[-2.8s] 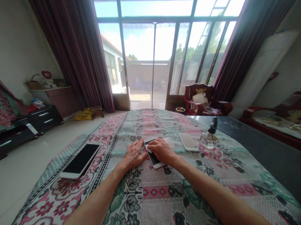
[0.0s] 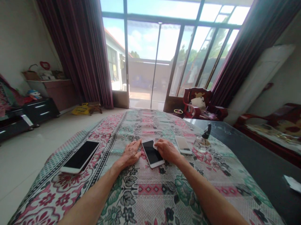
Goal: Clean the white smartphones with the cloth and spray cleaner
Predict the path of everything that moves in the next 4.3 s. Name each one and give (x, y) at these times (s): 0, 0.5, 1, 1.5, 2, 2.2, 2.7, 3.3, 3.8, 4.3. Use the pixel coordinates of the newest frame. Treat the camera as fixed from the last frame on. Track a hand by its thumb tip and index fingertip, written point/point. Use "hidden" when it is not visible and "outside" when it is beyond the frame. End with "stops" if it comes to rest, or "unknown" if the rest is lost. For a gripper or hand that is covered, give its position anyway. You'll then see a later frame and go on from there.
small white cleaning cloth: (155, 146) (155, 148) (155, 145) (155, 145) (156, 145) (155, 144) (149, 147) (155, 147) (145, 152) (152, 150)
left hand: (140, 152)/(142, 140) (142, 153)/(143, 140) (144, 155)/(143, 140) (147, 164)/(145, 144) (146, 163)/(144, 143) stops
right hand: (159, 147)/(154, 148) (160, 150)/(155, 149) (159, 147)/(155, 144) (158, 147)/(155, 144) (159, 148)/(155, 144) (159, 147)/(155, 143) (152, 149)/(148, 147) (157, 149)/(154, 148) (147, 153)/(144, 154) (154, 152)/(152, 152)

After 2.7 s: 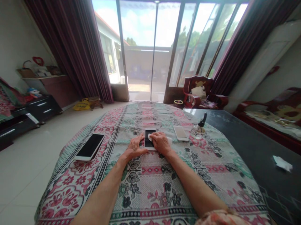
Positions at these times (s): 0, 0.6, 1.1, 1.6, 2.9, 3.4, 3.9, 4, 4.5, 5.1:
small white cleaning cloth: (150, 137) (155, 136) (146, 141) (152, 139) (146, 149) (154, 144) (154, 140) (155, 136) (150, 137) (157, 132)
left hand: (147, 150)/(145, 133) (147, 150)/(145, 133) (147, 150)/(146, 132) (147, 150)/(145, 132) (139, 148)/(145, 136) (145, 149)/(145, 133) (145, 150)/(145, 133) (145, 150)/(145, 133) (146, 149)/(146, 133) (148, 147)/(148, 134)
right hand: (153, 139)/(149, 137) (157, 138)/(154, 138) (148, 142)/(146, 143) (154, 141)/(152, 141) (150, 148)/(145, 149) (158, 144)/(153, 146) (156, 139)/(152, 141) (157, 137)/(154, 139) (151, 139)/(149, 140) (160, 132)/(157, 132)

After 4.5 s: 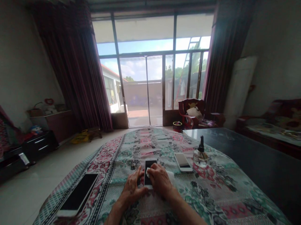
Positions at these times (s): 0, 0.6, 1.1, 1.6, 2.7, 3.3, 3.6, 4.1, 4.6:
small white cleaning cloth: (148, 172) (157, 164) (157, 172) (157, 174) (157, 181) (154, 182) (148, 183) (159, 181) (158, 181)
left hand: (145, 189)/(144, 167) (148, 185)/(146, 168) (148, 185)/(147, 168) (148, 184)/(147, 168) (148, 185)/(147, 168) (143, 185)/(146, 169) (142, 184)/(147, 170) (143, 185)/(149, 172) (143, 178)/(149, 171)
right hand: (150, 173)/(148, 176) (160, 164)/(156, 163) (160, 173)/(157, 174) (160, 174)/(158, 175) (159, 183)/(159, 187) (155, 187)/(154, 189) (151, 187)/(150, 189) (162, 184)/(159, 186) (161, 185)/(159, 187)

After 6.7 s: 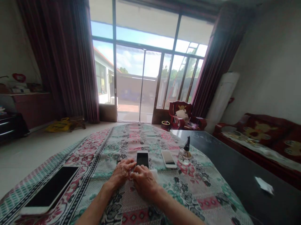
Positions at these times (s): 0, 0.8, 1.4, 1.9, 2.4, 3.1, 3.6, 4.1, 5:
small white cleaning cloth: (132, 174) (139, 175) (148, 171) (143, 174) (138, 169) (139, 152) hidden hidden (135, 168)
left hand: (131, 170)/(137, 163) (132, 170)/(138, 163) (131, 168)/(138, 163) (134, 166)/(138, 162) (133, 166)/(138, 162) (133, 166)/(139, 163) (134, 166)/(139, 164) (134, 170)/(137, 165) (139, 177)/(136, 156)
right hand: (133, 179)/(131, 179) (142, 180)/(139, 180) (152, 176)/(147, 175) (146, 177)/(142, 178) (141, 170)/(139, 173) (140, 151)/(140, 154) (139, 152)/(138, 154) (140, 158)/(137, 159) (138, 170)/(135, 171)

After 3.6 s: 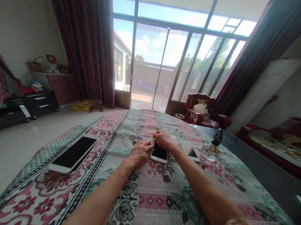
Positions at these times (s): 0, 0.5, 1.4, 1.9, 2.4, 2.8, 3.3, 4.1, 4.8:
small white cleaning cloth: hidden hidden (152, 152) (167, 145) (166, 147) (165, 147) (165, 140) (164, 151) (165, 158)
left hand: (150, 150)/(155, 149) (151, 154)/(154, 150) (155, 162)/(153, 141) (155, 164)/(157, 147) (155, 164)/(157, 148) (154, 164)/(155, 144) stops
right hand: (156, 138)/(154, 139) (157, 143)/(153, 144) (156, 155)/(152, 156) (170, 146)/(166, 146) (169, 148)/(165, 149) (168, 148)/(164, 147) (166, 140)/(164, 139) (166, 151)/(164, 152) (168, 161)/(167, 165)

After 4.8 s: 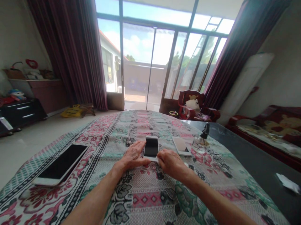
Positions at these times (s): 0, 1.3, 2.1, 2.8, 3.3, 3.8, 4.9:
small white cleaning cloth: (158, 156) hidden (145, 154) (158, 153) (149, 156) (155, 153) (158, 149)
left hand: (148, 161)/(148, 142) (150, 157)/(149, 143) (141, 155)/(147, 143) (143, 156)/(147, 148) (143, 156)/(147, 148) (143, 156)/(147, 148) (146, 153)/(148, 149)
right hand: (160, 158)/(160, 163) (160, 156)/(160, 160) (147, 157)/(146, 160) (160, 156)/(157, 158) (152, 156)/(149, 159) (159, 155)/(155, 156) (161, 152)/(157, 151)

